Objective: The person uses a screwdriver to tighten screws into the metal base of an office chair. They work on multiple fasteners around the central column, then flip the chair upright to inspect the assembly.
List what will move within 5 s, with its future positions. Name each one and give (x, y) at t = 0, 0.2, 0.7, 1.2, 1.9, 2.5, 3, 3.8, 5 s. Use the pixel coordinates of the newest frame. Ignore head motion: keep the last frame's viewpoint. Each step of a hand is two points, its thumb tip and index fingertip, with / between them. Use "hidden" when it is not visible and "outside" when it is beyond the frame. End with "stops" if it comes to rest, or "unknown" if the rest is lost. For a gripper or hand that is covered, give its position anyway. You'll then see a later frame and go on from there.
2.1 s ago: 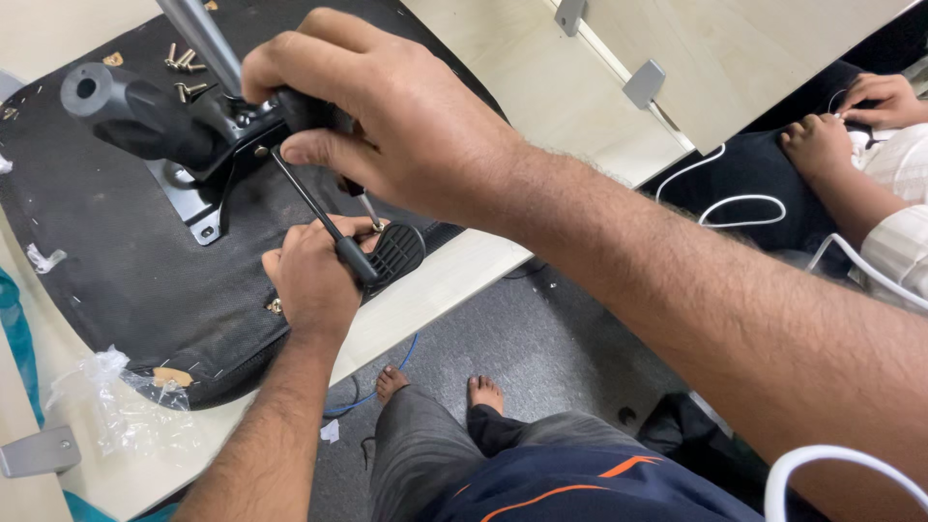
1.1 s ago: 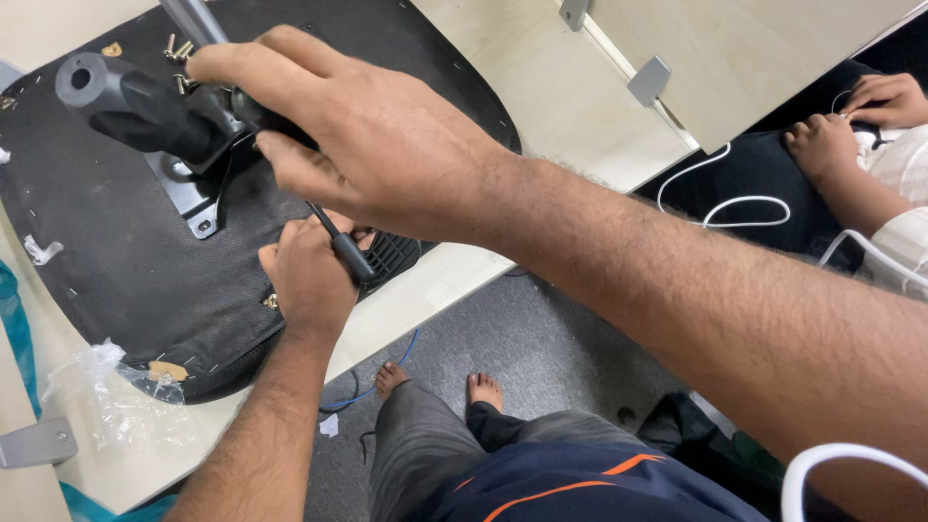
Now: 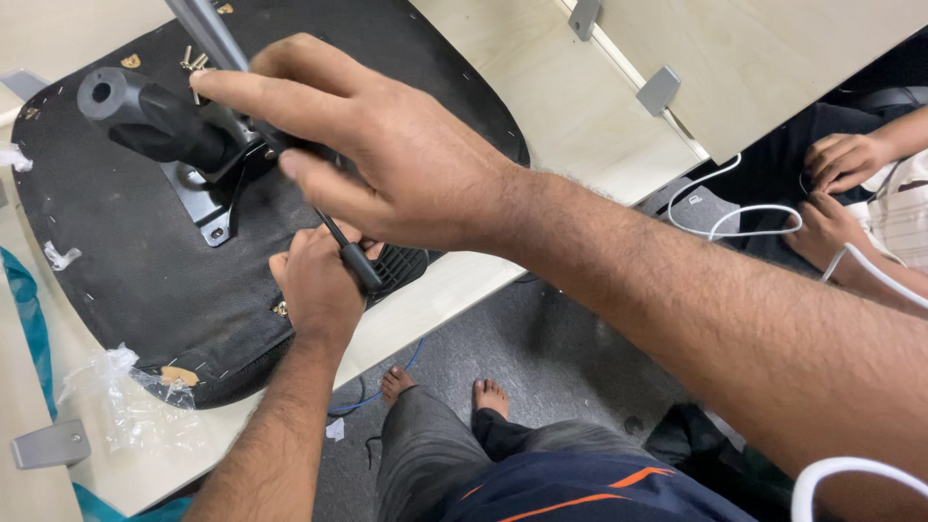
black-handled screwdriver: (316, 154) (319, 159) (321, 151) (323, 158) (336, 158) (329, 154) (323, 157) (334, 147) (328, 148)
left hand: (385, 244)/(367, 247) (387, 245)/(374, 240) (385, 242)/(375, 233) (386, 243)/(374, 237) (383, 240)/(369, 244) (380, 239)/(367, 244) (382, 245)/(363, 251) (283, 266)/(271, 231) (391, 210)/(377, 200)
right hand: (296, 163)/(206, 98) (283, 196)/(235, 119) (290, 184)/(239, 111) (282, 185)/(209, 119) (299, 151)/(219, 113) (304, 162)/(233, 111) (300, 169)/(224, 107) (313, 153)/(234, 90) (291, 171)/(242, 106)

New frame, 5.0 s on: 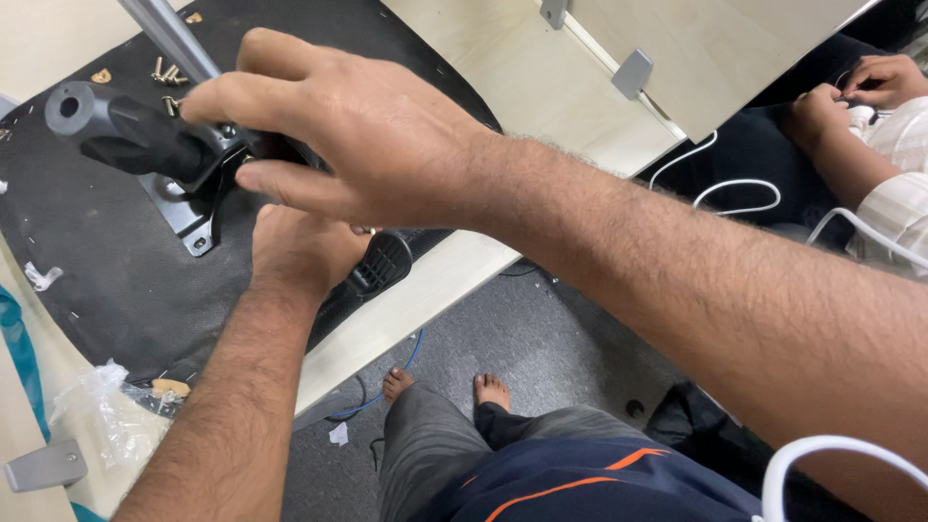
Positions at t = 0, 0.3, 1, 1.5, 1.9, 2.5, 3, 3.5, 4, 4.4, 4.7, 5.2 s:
left hand: (370, 210)/(357, 200) (373, 209)/(358, 183) (365, 216)/(353, 178) (359, 209)/(347, 183) (365, 205)/(348, 191) (370, 210)/(348, 178) (369, 209)/(349, 174) (372, 212)/(351, 178) (363, 217)/(357, 194) (362, 210)/(354, 179) (369, 206)/(348, 171) (363, 209)/(346, 174)
right hand: (256, 176)/(199, 111) (296, 154)/(174, 68) (236, 186)/(177, 112) (254, 181)/(183, 99) (254, 193)/(177, 95) (278, 175)/(169, 93) (268, 188)/(194, 81) (259, 188)/(175, 92) (271, 191)/(230, 131) (256, 190)/(207, 108) (274, 179)/(190, 103) (270, 185)/(181, 119)

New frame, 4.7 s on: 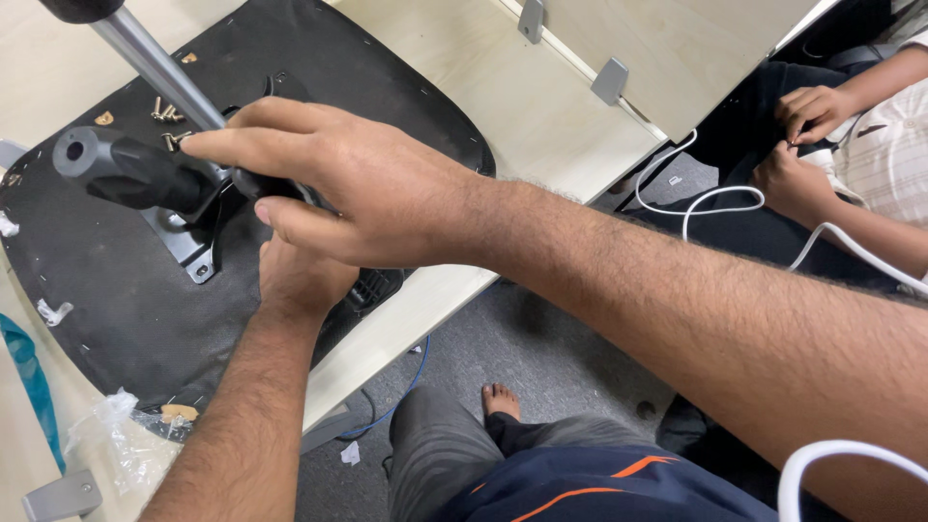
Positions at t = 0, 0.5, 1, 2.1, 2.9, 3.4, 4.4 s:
black-handled screwdriver: (290, 190) (289, 191) (287, 186) (290, 177) (287, 174) (280, 188) (282, 166)
left hand: (365, 225)/(342, 193) (359, 229)/(341, 195) (363, 239)/(346, 211) (370, 235)/(355, 206) (366, 234)/(352, 207) (370, 230)/(354, 193) (370, 243)/(358, 237)
right hand: (269, 208)/(187, 143) (266, 213)/(180, 158) (278, 215)/(189, 149) (262, 212)/(191, 144) (261, 205)/(210, 133) (261, 198)/(158, 145) (252, 190)/(196, 122)

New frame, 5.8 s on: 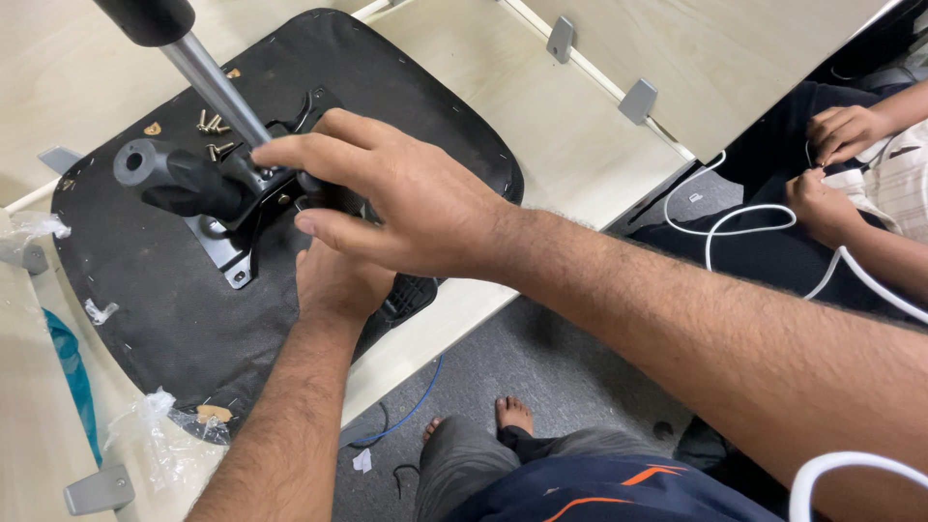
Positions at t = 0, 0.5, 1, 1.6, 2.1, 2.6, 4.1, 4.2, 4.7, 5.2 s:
black-handled screwdriver: (334, 196) (338, 202) (331, 199) (331, 206) (339, 205) (341, 214) (341, 200) (343, 206) (336, 215) (334, 214)
left hand: (391, 239)/(379, 231) (394, 246)/(378, 219) (392, 238)/(375, 212) (394, 243)/(374, 214) (390, 244)/(374, 228) (383, 249)/(368, 245) (391, 240)/(375, 227) (396, 256)/(380, 251) (387, 246)/(376, 225) (383, 246)/(375, 232)
right hand: (310, 227)/(258, 152) (313, 233)/(277, 175) (315, 210)/(237, 140) (314, 223)/(240, 163) (318, 229)/(248, 157) (314, 258)/(274, 180) (324, 219)/(248, 155) (321, 238)/(268, 168) (308, 241)/(239, 176) (309, 240)/(238, 163)

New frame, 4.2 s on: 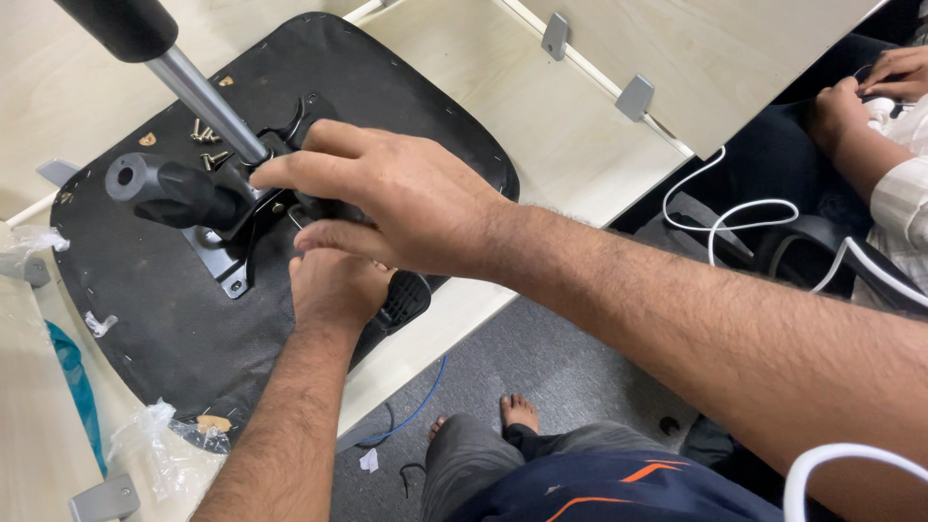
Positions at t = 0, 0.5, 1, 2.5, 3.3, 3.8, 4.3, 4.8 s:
left hand: (394, 257)/(377, 252) (384, 247)/(372, 226) (380, 246)/(372, 233) (382, 245)/(369, 230) (386, 244)/(375, 237) (387, 245)/(372, 230) (389, 248)/(375, 249) (393, 234)/(376, 212)
right hand: (313, 243)/(256, 174) (300, 247)/(227, 183) (300, 246)/(224, 170) (311, 251)/(256, 193) (326, 262)/(274, 195) (309, 238)/(240, 190) (315, 227)/(246, 180) (306, 230)/(250, 165)

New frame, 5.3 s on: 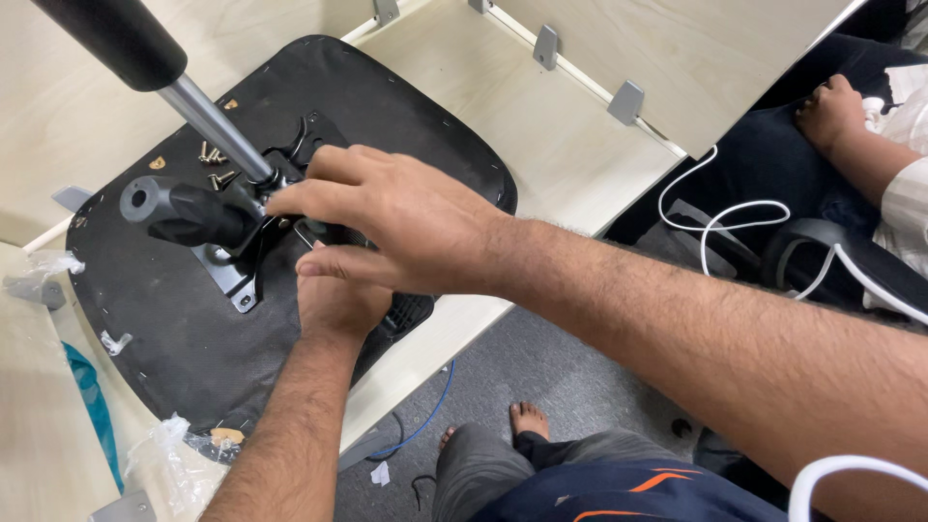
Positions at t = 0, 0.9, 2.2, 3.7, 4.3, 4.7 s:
left hand: (378, 260)/(373, 264) (388, 261)/(382, 260) (392, 266)/(379, 250) (387, 265)/(387, 273) (393, 266)/(385, 268) (394, 270)/(387, 268)
right hand: (318, 277)/(278, 212) (300, 258)/(227, 193) (311, 253)/(249, 184) (321, 257)/(285, 187) (337, 246)/(267, 152) (314, 257)/(276, 203)

